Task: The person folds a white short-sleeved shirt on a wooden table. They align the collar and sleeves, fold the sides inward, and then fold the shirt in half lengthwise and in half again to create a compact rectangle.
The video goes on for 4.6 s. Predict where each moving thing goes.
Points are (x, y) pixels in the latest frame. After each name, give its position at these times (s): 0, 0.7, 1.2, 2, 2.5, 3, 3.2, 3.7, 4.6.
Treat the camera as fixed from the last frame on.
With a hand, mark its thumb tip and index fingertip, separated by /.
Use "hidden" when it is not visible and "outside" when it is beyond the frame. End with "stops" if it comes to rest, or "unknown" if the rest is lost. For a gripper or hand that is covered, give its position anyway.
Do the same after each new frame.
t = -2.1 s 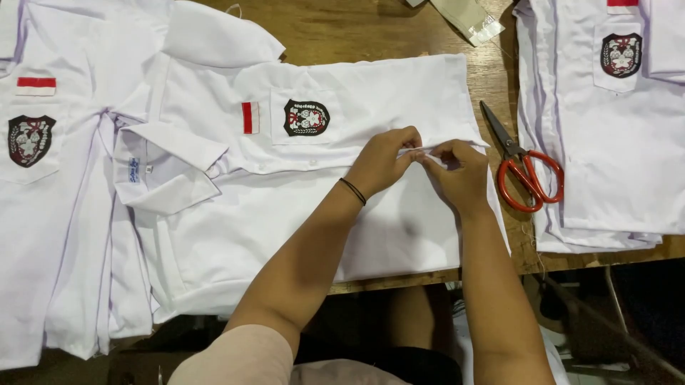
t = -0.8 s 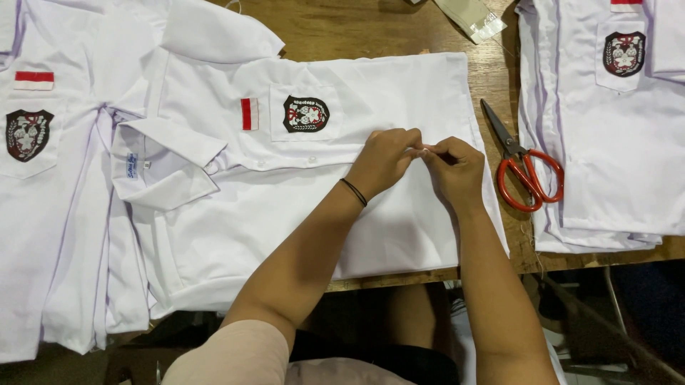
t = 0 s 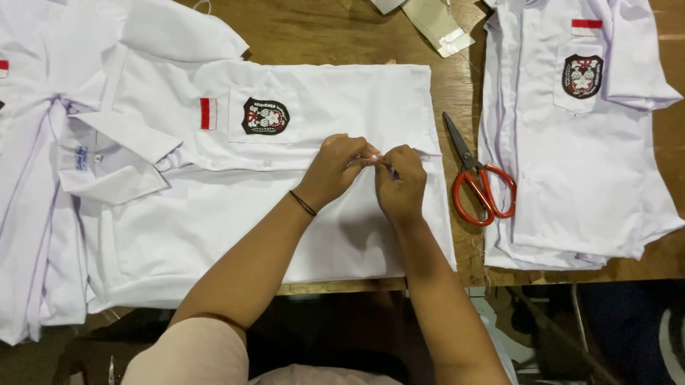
white short-sleeved shirt: (268, 171) (263, 174) (273, 170) (283, 182) stops
left hand: (378, 163)/(371, 159) (367, 176)/(373, 164) (155, 187)/(148, 172) (173, 168)/(165, 177) (154, 172)/(147, 191) (159, 169)/(151, 186) stops
right hand: (376, 158)/(379, 166) (390, 164)/(388, 157) (418, 169)/(414, 161) (446, 161)/(455, 170) (445, 165)/(452, 176) (451, 140)/(448, 171) (454, 141)/(453, 179) (439, 156)/(454, 160) (450, 162)/(466, 155)

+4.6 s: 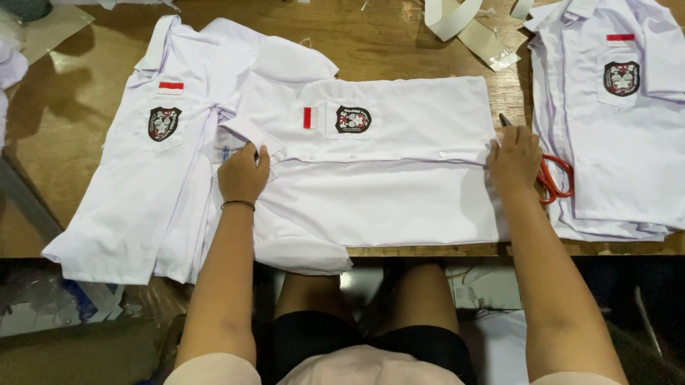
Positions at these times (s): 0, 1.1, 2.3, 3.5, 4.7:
white short-sleeved shirt: (355, 163) (356, 163) (356, 165) (369, 162) (371, 164)
left hand: (264, 150)/(256, 164) (261, 148)/(255, 162) (258, 146)/(253, 161) (312, 240)/(316, 245) (362, 194)/(352, 168)
right hand: (493, 143)/(507, 135) (297, 159)/(305, 132) (399, 174)/(407, 151) (523, 193)/(532, 205) (440, 190)/(444, 168)

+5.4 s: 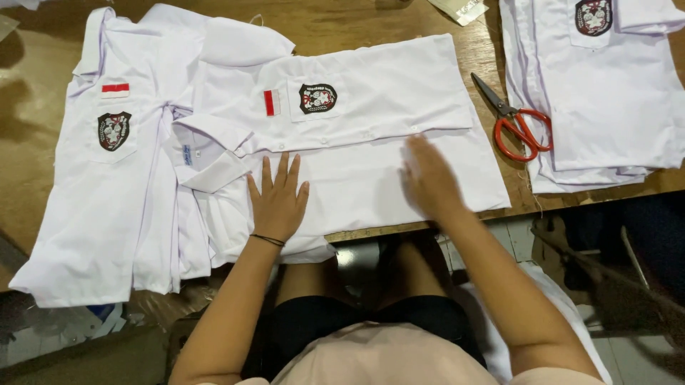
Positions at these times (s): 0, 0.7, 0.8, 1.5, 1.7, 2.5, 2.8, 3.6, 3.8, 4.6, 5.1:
left hand: (305, 183)/(296, 159) (300, 191)/(285, 167) (295, 194)/(279, 169) (335, 109)/(333, 84) (336, 102)/(326, 79) (304, 80)/(291, 63) stops
right hand: (403, 167)/(405, 141) (413, 168)/(425, 142) (431, 166)/(443, 142) (343, 105)/(343, 86) (337, 100)/(337, 80) (435, 39)/(448, 10) (331, 87)/(330, 64) (468, 51)/(472, 37) (466, 60)/(465, 58) (473, 56)/(477, 60) (354, 87)/(357, 65)

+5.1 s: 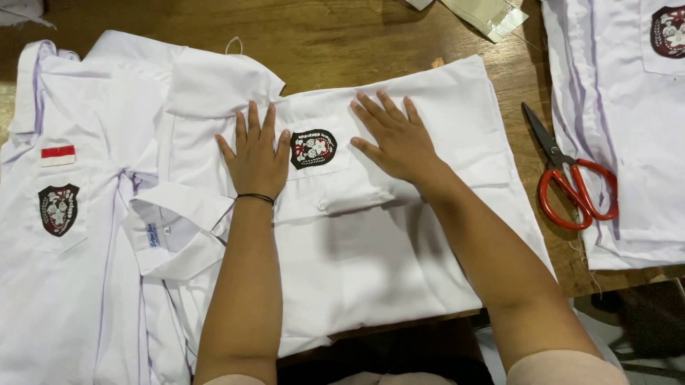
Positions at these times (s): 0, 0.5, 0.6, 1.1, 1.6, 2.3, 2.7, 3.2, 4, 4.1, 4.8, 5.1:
right hand: (352, 140)/(355, 108) (431, 89)/(454, 57) (436, 87)/(462, 56) (478, 51)/(477, 57) (476, 54)/(478, 48) (475, 59)/(489, 45) (491, 47)/(500, 36) (490, 123)/(510, 95) (465, 121)/(473, 99) (395, 135)/(393, 112) (439, 110)/(459, 80) (437, 114)/(456, 84)

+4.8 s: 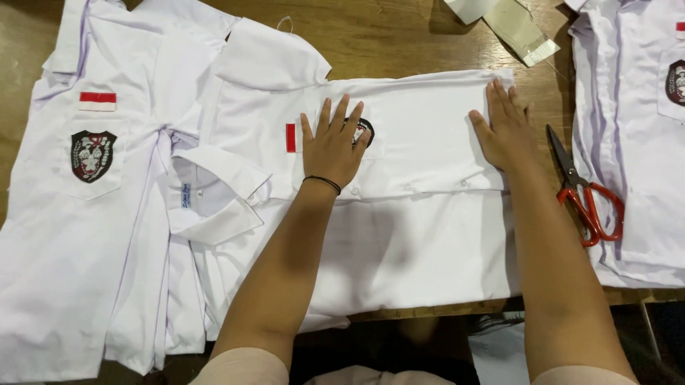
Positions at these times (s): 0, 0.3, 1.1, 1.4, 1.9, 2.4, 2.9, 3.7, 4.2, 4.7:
white short-sleeved shirt: (354, 196) (351, 195) (350, 199) (351, 199) (356, 197) (358, 188) (362, 204) (360, 207) (380, 214) (381, 209)
left hand: (368, 131)/(360, 105) (367, 136)/(349, 107) (235, 140)/(218, 114) (349, 152)/(340, 118) (336, 141)/(326, 113) (400, 164)/(388, 134) (365, 200)/(355, 165) (253, 292)/(243, 264) (280, 304)/(275, 276) (283, 304)/(278, 274)
right hand: (471, 111)/(490, 87) (468, 114)/(487, 91) (471, 122)/(486, 102) (471, 121)/(485, 100) (487, 118)/(492, 103) (428, 158)/(427, 134) (479, 177)/(482, 151) (461, 254)/(468, 223) (286, 289)/(276, 251) (362, 278)/(360, 240)

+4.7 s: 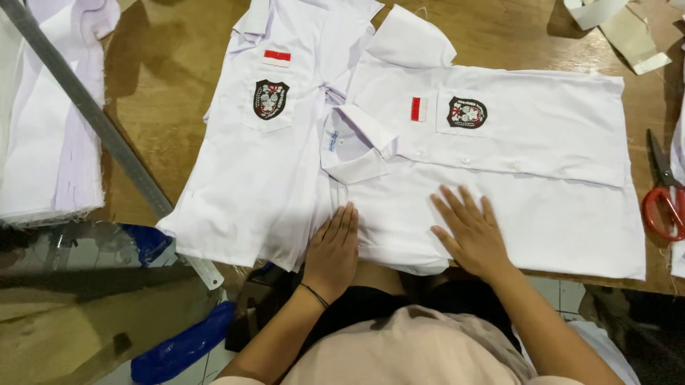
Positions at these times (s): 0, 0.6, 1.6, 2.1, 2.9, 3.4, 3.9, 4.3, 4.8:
white short-sleeved shirt: (463, 166) (456, 164) (443, 187) (515, 265) (426, 194) (425, 199) (412, 196) (411, 189) (419, 193)
left hand: (354, 241)/(355, 212) (336, 234)/(341, 207) (301, 231)/(306, 228) (168, 298)/(124, 297) (315, 69)/(310, 58) (316, 56)/(305, 63) (361, 56)/(365, 47) (418, 129)/(426, 98) (411, 132)/(396, 104)
right hand: (432, 230)/(433, 197) (564, 238)/(577, 208) (676, 232)/(660, 225) outside (638, 111)/(635, 121) (609, 98)/(611, 107) (519, 125)/(525, 108) (426, 140)/(425, 109) (501, 122)/(510, 97)

